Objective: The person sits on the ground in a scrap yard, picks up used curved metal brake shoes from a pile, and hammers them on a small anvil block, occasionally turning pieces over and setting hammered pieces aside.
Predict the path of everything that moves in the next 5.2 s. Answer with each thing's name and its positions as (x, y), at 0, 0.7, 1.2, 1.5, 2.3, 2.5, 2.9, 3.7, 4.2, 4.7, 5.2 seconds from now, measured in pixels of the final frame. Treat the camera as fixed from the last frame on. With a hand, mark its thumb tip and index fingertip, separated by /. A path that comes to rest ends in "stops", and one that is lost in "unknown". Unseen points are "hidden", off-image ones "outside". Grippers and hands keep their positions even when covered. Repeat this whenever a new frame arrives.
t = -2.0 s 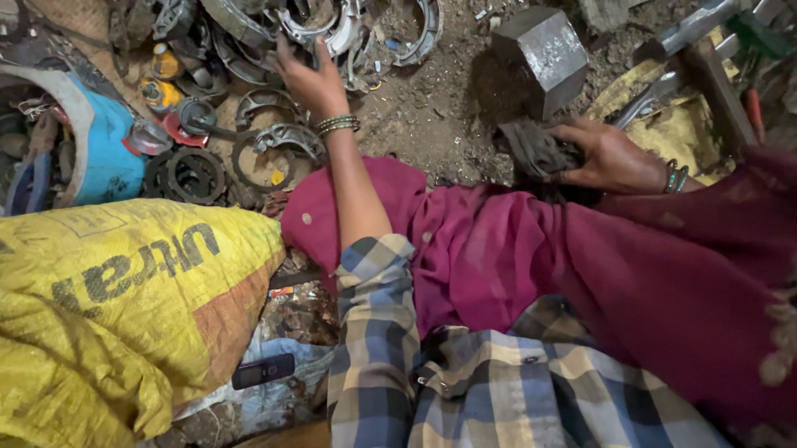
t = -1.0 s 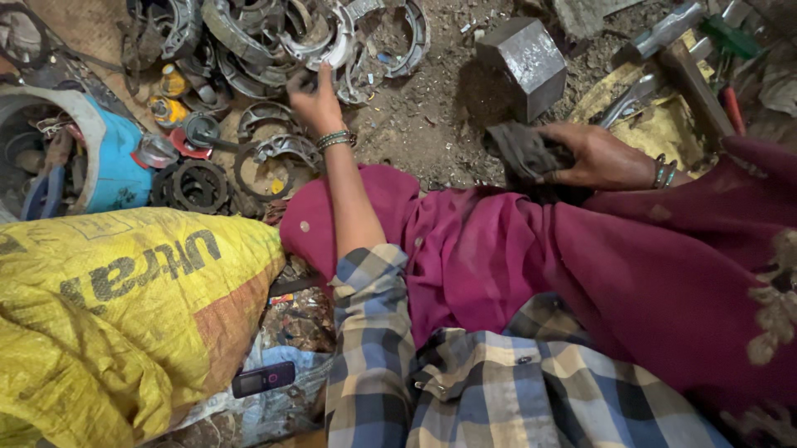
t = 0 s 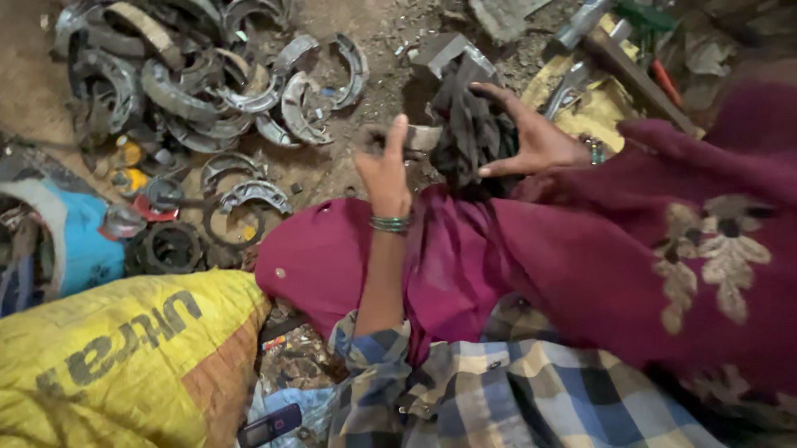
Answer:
dark rag: (468, 131) (508, 117) (455, 134) (438, 148) (425, 124) (426, 123) (433, 123) (452, 104) (456, 92) (457, 83) (460, 90)
curved brake shoe with tan lining: (412, 138) (505, 65) (453, 106) (449, 134) (433, 108) (434, 108) (440, 109) (457, 89) (463, 77) stops
wooden-handled hammer: (606, 52) (606, 52) (606, 52) (606, 52) (606, 52) (614, 55) (617, 45) (602, 2) (562, 9) (537, 43) outside
left hand: (395, 120)/(390, 131) (495, 160)/(470, 136) (481, 155)/(427, 126) (462, 161)/(420, 137) (443, 136)/(404, 107) (445, 137)/(403, 110) (455, 136)/(413, 109) (468, 116)/(424, 89) (473, 105)/(430, 78) (477, 102)/(434, 74) (478, 99)/(436, 77)
right hand: (485, 174)/(476, 85) (496, 108)/(523, 69) (475, 162)/(471, 117) (478, 179)/(464, 149) (574, 108)/(577, 83) (613, 101)/(639, 73) (605, 81)/(636, 47) (590, 48)/(596, 24) (561, 49)/(570, 24) (544, 58)/(562, 32) (643, 1)/outside

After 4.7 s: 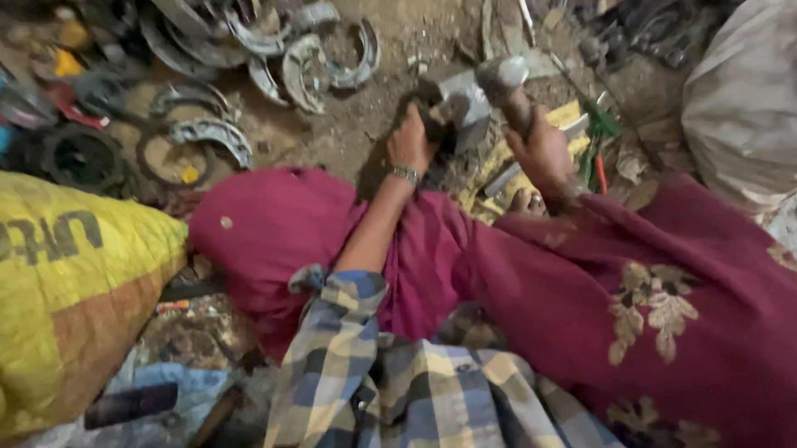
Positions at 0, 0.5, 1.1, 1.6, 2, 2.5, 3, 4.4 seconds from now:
wooden-handled hammer: (517, 109) (702, 90) (743, 69) (727, 78) (511, 110) (650, 86) (684, 67) (710, 84)
right hand: (512, 126)/(530, 112) (599, 111)/(625, 74) (674, 92)/(682, 62) (704, 78)/(712, 55) (513, 126)/(523, 102) (605, 99)/(613, 81) (653, 83)/(642, 70) (679, 95)/(674, 84)

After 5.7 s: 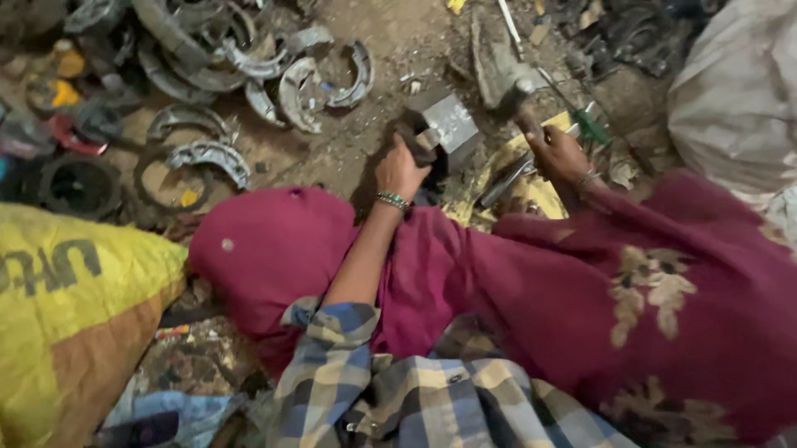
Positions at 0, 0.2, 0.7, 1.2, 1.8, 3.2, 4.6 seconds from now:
dark rag: (416, 143) (413, 151) (440, 190) (428, 174) (445, 203) hidden hidden
curved brake shoe with tan lining: (427, 139) (423, 140) (444, 169) hidden hidden hidden hidden
wooden-handled hammer: (528, 119) (545, 123) (539, 135) stops
hexagonal metal anvil block: (446, 127) (446, 127) (446, 127) (446, 127) (446, 127) (434, 113) (439, 98)
left hand: (432, 166)/(395, 128) (426, 171)/(393, 132) (439, 204)/(422, 162) (409, 175)/(405, 157) (437, 218)/(430, 200) (442, 224)/(431, 221) (459, 130)/(429, 99)
right hand: (530, 128)/(536, 135) (540, 127)/(551, 125) (454, 177)/(453, 160) unknown

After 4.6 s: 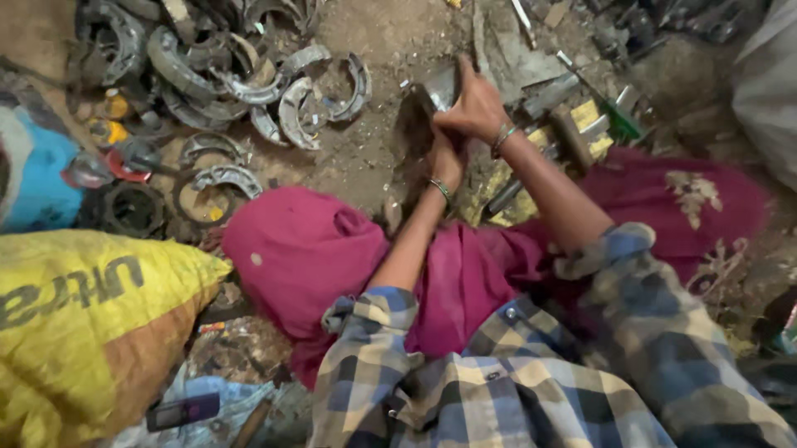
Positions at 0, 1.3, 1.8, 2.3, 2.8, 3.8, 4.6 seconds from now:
curved grey metal brake shoe: (253, 93) (253, 93) (253, 93) (253, 93) (253, 93) (395, 112) (555, 112)
left hand: (476, 125)/(443, 95) (413, 125)/(407, 125) (425, 116)/(411, 77) (378, 96)/(349, 65) (327, 62)/(313, 35) (366, 112)/(361, 96) (457, 229)/(465, 217)
right hand: (420, 113)/(454, 29) (473, 153)/(479, 146) (449, 169)/(432, 142) (457, 184)/(448, 162) (461, 189)/(456, 169) (467, 160)/(478, 105) (525, 126)/(530, 102)

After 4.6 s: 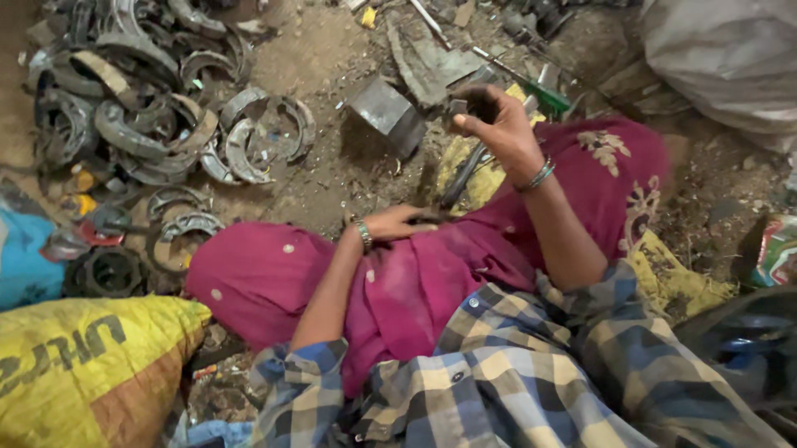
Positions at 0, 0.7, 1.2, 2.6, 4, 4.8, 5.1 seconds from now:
dark rag: (431, 218) (399, 205) (363, 173) (407, 187) (376, 151) (402, 141) (404, 139)
wooden-handled hammer: (495, 109) (495, 109) (495, 109) (495, 109) (493, 111) (487, 55) (436, 131)
curved grey metal brake shoe: (471, 100) (469, 101) (435, 135) (416, 155) (367, 132) (391, 124) (395, 122)
left hand: (430, 229)/(437, 217) (384, 217)/(396, 201) (350, 171)/(333, 158) (408, 198)/(389, 161) (382, 154)/(353, 131) (405, 151)/(373, 130) (409, 151)/(376, 130)
right hand: (457, 119)/(457, 96) (458, 114)/(455, 96) (429, 149)/(441, 130) (416, 169)/(419, 148) (487, 123)/(510, 107) (493, 84)/(482, 70) (433, 157)/(451, 139)

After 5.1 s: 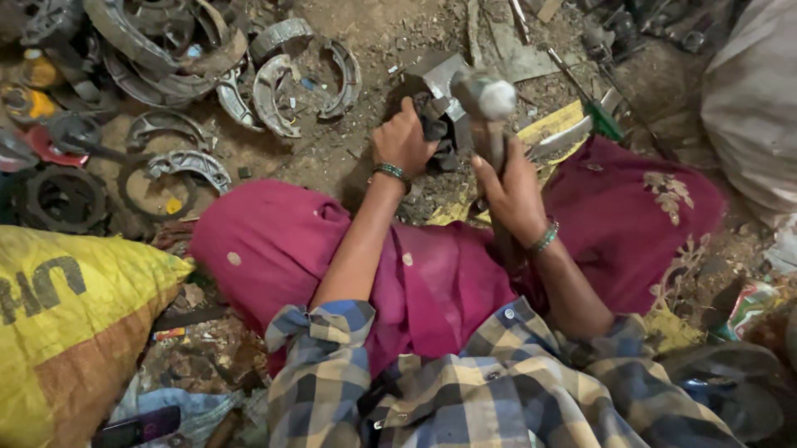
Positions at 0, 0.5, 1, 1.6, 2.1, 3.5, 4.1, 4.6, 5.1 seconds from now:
dark rag: (435, 124) (433, 122) (435, 108) (433, 106) (436, 106) (433, 96) stops
wooden-handled hammer: (488, 131) (480, 128) (509, 116) (494, 108) (722, 117) (782, 98) (758, 76) (567, 54) (759, 77)
curved grey metal brake shoe: (437, 106) (439, 99) (442, 93) stops
left hand: (436, 138)/(408, 107) (430, 132)/(411, 106) (437, 122)/(410, 100) (426, 106)/(408, 95) (437, 120)/(413, 98) (431, 120)/(413, 99) stops
right hand: (477, 157)/(498, 141) (467, 167)/(494, 148) (494, 159)/(511, 146) (491, 144)/(513, 130) (665, 130)/(677, 97) (769, 90)/(763, 60) (704, 86)/(700, 75) (556, 100)/(570, 94) (714, 110)/(701, 79)

